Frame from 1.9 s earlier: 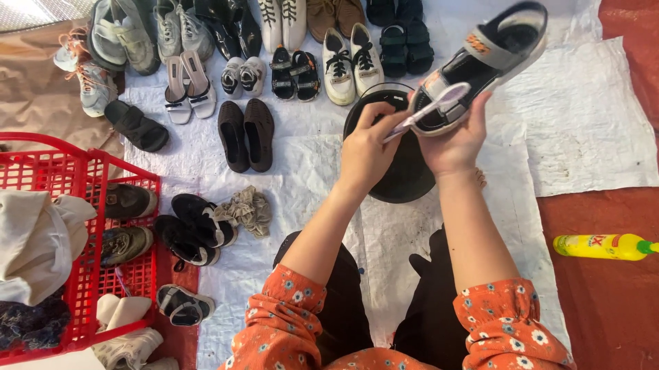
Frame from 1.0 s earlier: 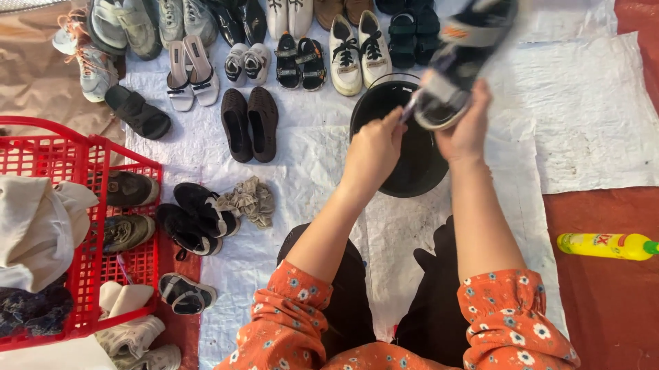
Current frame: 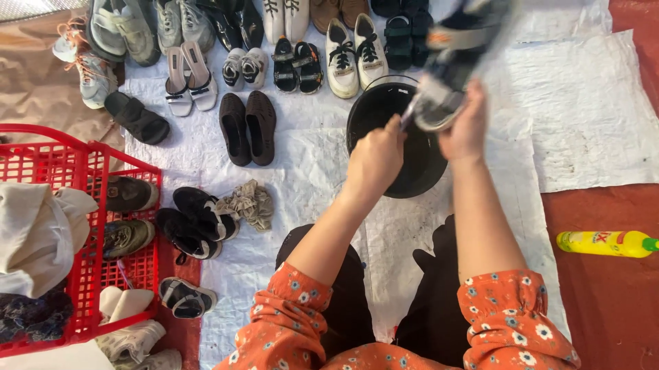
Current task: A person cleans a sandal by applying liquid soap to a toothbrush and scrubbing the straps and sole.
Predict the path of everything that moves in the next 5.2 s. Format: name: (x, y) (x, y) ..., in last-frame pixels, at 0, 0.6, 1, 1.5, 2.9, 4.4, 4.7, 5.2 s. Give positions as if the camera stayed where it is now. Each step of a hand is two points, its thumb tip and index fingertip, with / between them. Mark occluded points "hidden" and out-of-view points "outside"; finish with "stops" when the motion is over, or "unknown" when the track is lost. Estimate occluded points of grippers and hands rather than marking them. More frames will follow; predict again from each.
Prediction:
grey, black and orange sport sandal: (461, 58) (486, 59) (478, 57) (465, 60) (461, 62) (497, 56) (495, 58) (457, 59)
white and purple toothbrush: (408, 115) (426, 129) (425, 129) (425, 132) (412, 125) (421, 122) (435, 134) (409, 120)
left hand: (401, 134)/(397, 118) (412, 150)/(412, 140) (411, 148)/(408, 146) (411, 154)/(406, 155) (399, 149)/(396, 151) (405, 146)/(400, 144) (416, 155)/(414, 153) (407, 132)/(396, 139)
right hand: (469, 79)/(449, 64) (496, 77)/(466, 64) (488, 79)/(455, 66) (479, 79)/(445, 67) (483, 79)/(456, 64) (512, 76)/(488, 54) (508, 79)/(483, 59) (468, 82)/(445, 60)

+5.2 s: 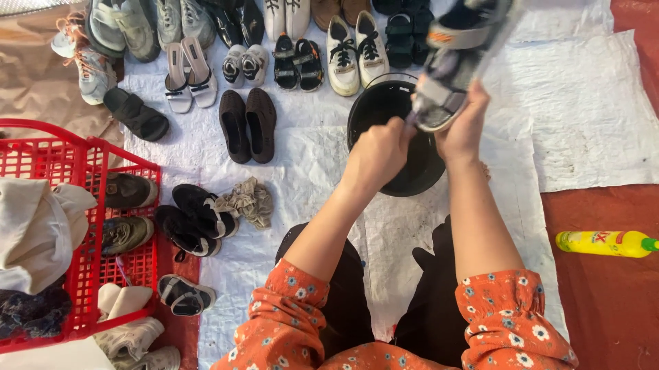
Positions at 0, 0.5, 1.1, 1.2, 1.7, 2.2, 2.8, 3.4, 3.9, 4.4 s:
grey, black and orange sport sandal: (460, 58) (497, 51) (485, 56) (469, 58) (511, 53) (520, 47) (504, 45) (468, 50) (477, 48) (499, 52)
white and purple toothbrush: (411, 118) (424, 125) (433, 128) (419, 121) (425, 119) (425, 106) (428, 115) (420, 108) (427, 106) (410, 104)
left hand: (409, 130)/(398, 137) (412, 145)/(403, 151) (421, 142)/(413, 144) (415, 136)/(408, 139) (410, 142)/(399, 154) (409, 131)/(396, 140) (408, 129)/(393, 145) (402, 123)/(397, 142) (403, 123)/(402, 136) (400, 119)/(393, 135)
right hand: (471, 80)/(448, 59) (505, 80)/(480, 57) (492, 79)/(464, 59) (486, 78)/(458, 60) (529, 77)/(488, 56) (507, 73)/(519, 49) (493, 79)/(502, 45) (472, 79)/(481, 51) (484, 71)/(468, 58) (484, 74)/(473, 62)

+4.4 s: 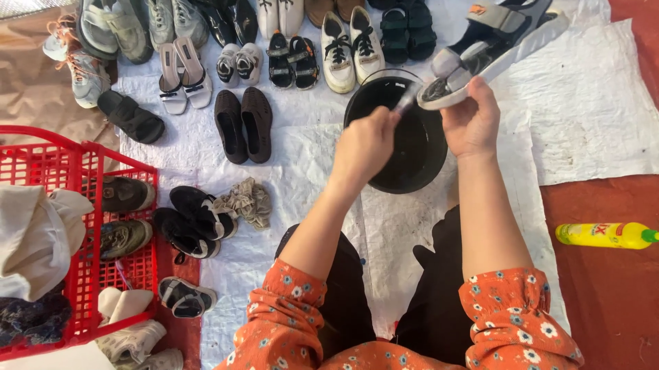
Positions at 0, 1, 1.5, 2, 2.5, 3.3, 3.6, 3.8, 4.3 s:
grey, black and orange sport sandal: (492, 49) (496, 48) (509, 49) (500, 68) (498, 84) (497, 69) (484, 72) (469, 72) (466, 71)
white and purple toothbrush: (404, 103) (409, 106) (407, 107) (391, 95) (418, 99) (397, 91) (404, 100) (407, 108) (403, 109)
left hand: (394, 118)/(388, 134) (394, 118)/(385, 126) (390, 120)/(380, 127) (381, 104)/(383, 111) (409, 117)/(417, 128) (394, 106)/(399, 119) (393, 110)/(405, 114) (401, 110)/(405, 125) (398, 110)/(388, 129)
right hand: (477, 71)/(467, 60) (473, 72)/(477, 76) (486, 70)/(483, 68) (461, 82)/(472, 93) (456, 80)/(462, 83) (505, 80)/(469, 79) (520, 80)/(457, 86) (505, 77)/(451, 91) (496, 75)/(443, 86)

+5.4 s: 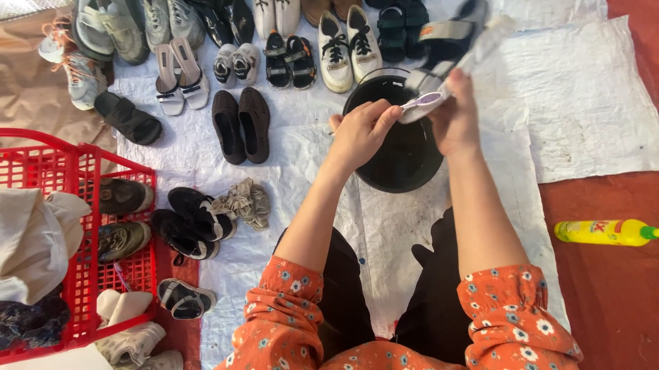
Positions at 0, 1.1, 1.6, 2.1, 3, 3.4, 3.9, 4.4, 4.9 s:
grey, black and orange sport sandal: (453, 53) (494, 49) (484, 55) (474, 57) (478, 58) (478, 60) (467, 70) (468, 76) (465, 65)
white and purple toothbrush: (402, 107) (395, 106) (391, 103) (392, 104) (393, 102) (392, 100) (405, 117) (405, 134) (364, 109)
left hand: (398, 108)/(383, 131) (390, 105)/(378, 129) (390, 103)/(385, 122) (389, 103)/(384, 120) (391, 101)/(386, 118) (387, 100)/(386, 120) (405, 113)/(394, 127) (421, 130)/(391, 150) (367, 104)/(357, 126)
right hand: (459, 69)/(445, 73) (469, 75)/(485, 59) (464, 70)/(483, 60) (452, 68)/(474, 57) (467, 70)/(466, 71) (485, 71)/(460, 74) (505, 73)/(448, 68) (499, 82)/(435, 67) (465, 88)/(448, 62)

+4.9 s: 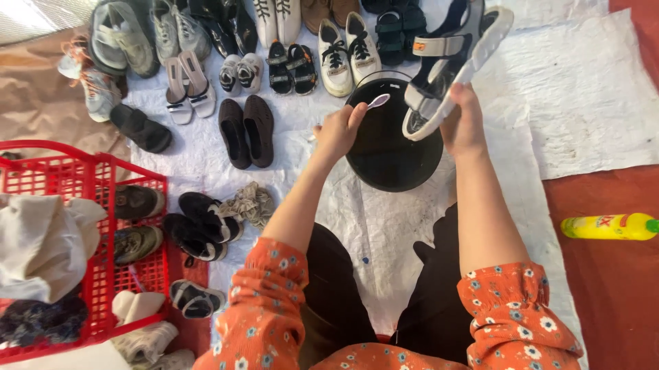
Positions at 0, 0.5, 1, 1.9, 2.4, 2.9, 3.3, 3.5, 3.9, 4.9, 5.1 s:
grey, black and orange sport sandal: (453, 64) (426, 88) (405, 108) (400, 112) (407, 112) (394, 111) (397, 109) (396, 111) (404, 90) (393, 98) (432, 76)
white and purple toothbrush: (360, 110) (337, 85) (366, 98) (364, 108) (365, 110) (353, 89) (359, 88) (355, 83) (355, 91) (362, 129) (337, 93)
left hand: (363, 105)/(355, 127) (359, 69)/(349, 92) (385, 102)/(359, 101) (382, 103)/(360, 108) (382, 106)/(358, 115) (363, 89)/(349, 110) (365, 91)/(349, 109) (355, 79)/(349, 110) (383, 92)/(374, 103) (378, 125)/(373, 113) (357, 103)/(340, 95)
right hand: (453, 86)/(438, 62) (430, 100)/(421, 92) (409, 123)/(403, 107) (395, 126)/(401, 102) (401, 121)/(404, 99) (393, 132)/(401, 103) (392, 135)/(405, 96) (392, 138)/(407, 95) (413, 118)/(425, 67) (417, 89)/(402, 88) (421, 85)/(425, 83)

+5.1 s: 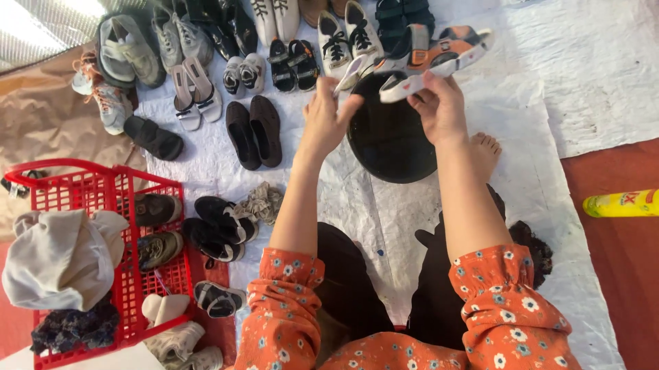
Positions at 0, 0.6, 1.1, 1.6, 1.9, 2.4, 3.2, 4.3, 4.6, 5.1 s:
grey, black and orange sport sandal: (435, 60) (447, 47) (436, 49) (441, 48) (449, 47) (450, 43) (461, 57) (455, 43) (441, 45) (426, 52)
white and purple toothbrush: (339, 87) (362, 96) (374, 101) (363, 96) (364, 97) (387, 98) (381, 99) (394, 99) (377, 95) (370, 80)
left hand: (360, 96)/(342, 88) (364, 97)/(357, 111) (375, 98)/(368, 113) (368, 95)/(364, 109) (369, 97)/(363, 111) (384, 94)/(379, 109) (392, 100)/(379, 104) (389, 108)/(392, 112) (378, 103)/(372, 115) (371, 92)/(358, 104)
right hand: (424, 71)/(429, 68) (449, 61)/(443, 43) (453, 58)/(432, 42) (459, 55)/(434, 44) (458, 58)/(445, 40) (441, 64)/(450, 35) (484, 44)/(451, 52) (454, 64)/(463, 30) (432, 73)/(457, 29) (423, 80)/(432, 47)

